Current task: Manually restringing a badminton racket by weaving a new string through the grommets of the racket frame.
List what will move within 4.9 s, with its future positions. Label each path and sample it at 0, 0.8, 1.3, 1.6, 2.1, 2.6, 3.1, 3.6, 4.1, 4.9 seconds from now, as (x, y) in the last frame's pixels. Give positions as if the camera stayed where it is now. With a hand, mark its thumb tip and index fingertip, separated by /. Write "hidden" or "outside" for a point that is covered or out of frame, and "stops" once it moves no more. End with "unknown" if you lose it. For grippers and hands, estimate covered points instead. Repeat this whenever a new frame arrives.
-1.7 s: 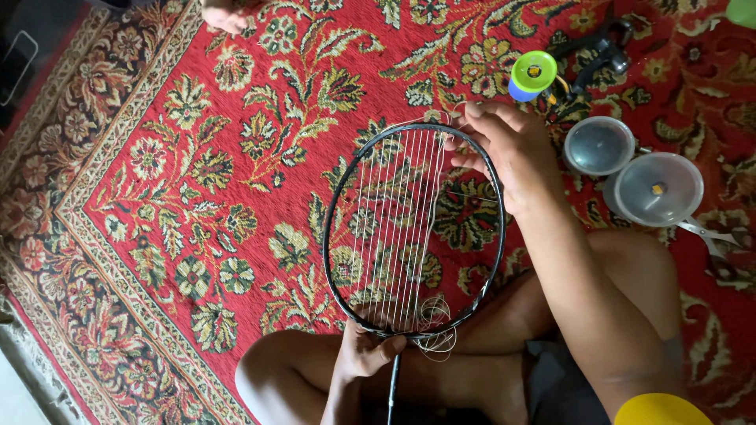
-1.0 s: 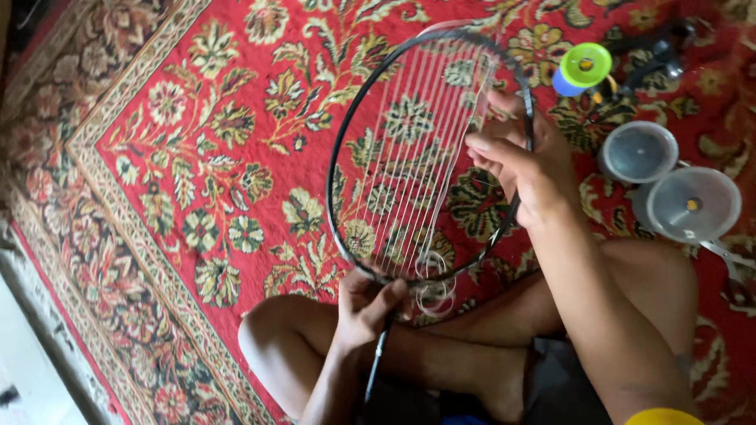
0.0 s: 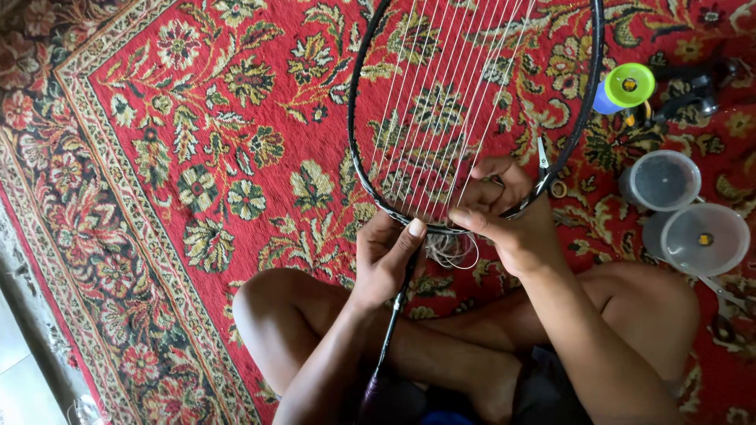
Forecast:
black badminton racket: (465, 124) (467, 125) (466, 125) (460, 129) (439, 117) (419, 112) (406, 105) (420, 109) (393, 106) (394, 107)
white racket string: (450, 244) (451, 245) (449, 249) (447, 252) (431, 241) (429, 218) (429, 213) (421, 230) (447, 209) (445, 198)
left hand: (419, 224)/(430, 222) (423, 227)/(430, 226) (421, 229)/(428, 230) (417, 231)/(425, 228) (406, 209)/(417, 205) (399, 181)/(411, 190) (386, 182)/(399, 188) (399, 186)/(410, 197) (377, 186)/(391, 193) (377, 185)/(390, 192)
right hand: (456, 217)/(476, 175) (458, 216)/(473, 177) (457, 219)/(463, 205) (453, 217)/(448, 222) (444, 231)/(443, 220) (516, 191)/(509, 197) (491, 207)/(490, 201) (436, 215)/(438, 207) (539, 203)/(548, 199) (495, 200)/(503, 191)

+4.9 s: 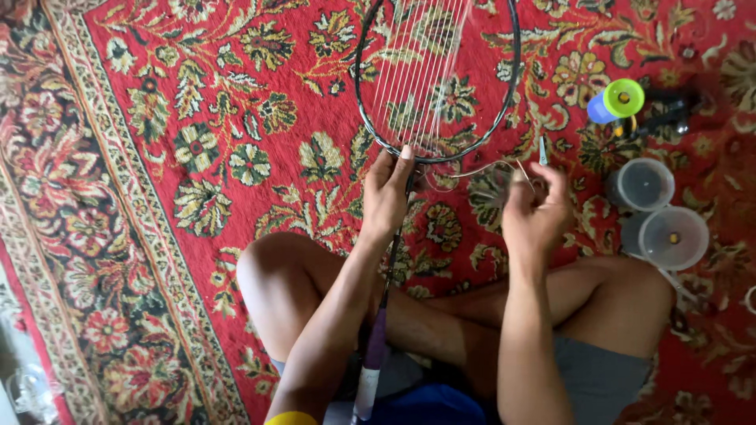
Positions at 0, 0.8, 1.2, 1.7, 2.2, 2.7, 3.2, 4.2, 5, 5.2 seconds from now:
black badminton racket: (435, 80) (441, 80) (464, 88) (457, 84) (439, 77) (461, 81) (401, 65) (443, 76) (459, 93) (475, 94)
white racket string: (470, 174) (478, 175) (459, 185) (472, 182) (460, 174) (455, 195) (460, 217) (441, 219) (462, 224) (454, 223)
left hand: (407, 154)/(415, 164) (412, 150)/(421, 158) (430, 162)/(434, 173) (425, 156)/(431, 165) (409, 151)/(417, 158) (426, 152)/(433, 165) (380, 140)/(393, 143) (414, 147)/(425, 154) (435, 187)/(435, 185) (441, 179)/(447, 191)
right hand: (518, 179)/(526, 171) (535, 190)/(540, 183) (473, 189)/(468, 183) (512, 186)/(516, 172) (491, 200)/(493, 196) (460, 191)/(462, 195) (498, 197)/(497, 204) (447, 234)/(434, 234) (476, 190)/(479, 177) (458, 192)/(454, 192)

